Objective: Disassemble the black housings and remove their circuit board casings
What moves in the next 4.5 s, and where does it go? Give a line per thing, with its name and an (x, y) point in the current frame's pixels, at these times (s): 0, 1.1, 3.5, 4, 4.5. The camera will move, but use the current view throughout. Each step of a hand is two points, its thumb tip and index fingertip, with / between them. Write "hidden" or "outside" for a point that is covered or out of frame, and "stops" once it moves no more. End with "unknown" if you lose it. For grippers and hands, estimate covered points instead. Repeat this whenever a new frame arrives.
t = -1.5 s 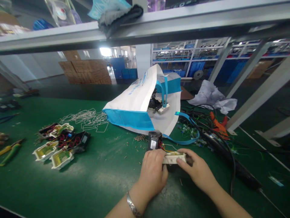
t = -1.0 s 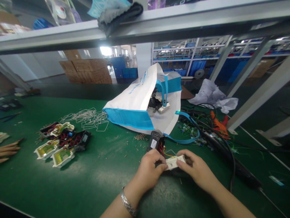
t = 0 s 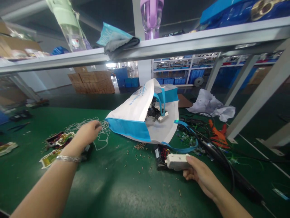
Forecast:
white circuit board casing: (178, 162) (121, 176) hidden (105, 152) (105, 152)
black housing with red wires: (162, 157) (111, 159) hidden (94, 152) (94, 152)
black electric screwdriver: (229, 170) (229, 170) (239, 143) (233, 147) (227, 150)
left hand: (103, 129)/(102, 129) (108, 164)/(105, 156) unknown
right hand: (185, 156)/(182, 160) (171, 196)/(164, 174) (239, 158)/(242, 141) unknown

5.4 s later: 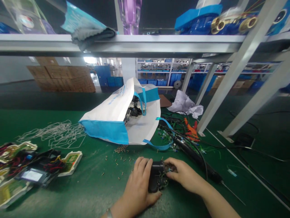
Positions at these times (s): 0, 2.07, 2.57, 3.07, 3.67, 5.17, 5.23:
black housing with white cover: (157, 176) hidden hidden hidden (134, 166) (146, 186) (146, 186)
small green circuit board: (170, 169) hidden hidden (184, 157) (155, 178) (193, 127) (193, 130)

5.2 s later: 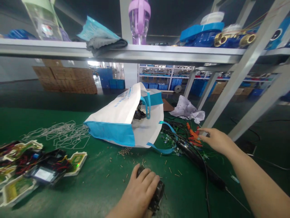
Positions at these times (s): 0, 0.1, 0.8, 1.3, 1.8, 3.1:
black housing with white cover: (152, 189) (152, 189) (153, 188) (156, 182) stops
black electric screwdriver: (200, 162) (200, 162) (190, 152) (197, 151) (192, 151) (174, 174)
left hand: (149, 202)/(161, 177) (153, 204)/(163, 178) (153, 217)/(151, 172) (157, 205)/(151, 172) (153, 192)/(150, 174) (151, 189)/(153, 173)
right hand: (198, 135)/(197, 133) (197, 136)/(196, 135) (195, 157)/(193, 148) (187, 150)/(196, 129) (175, 154)/(182, 140) (165, 171)/(171, 154)

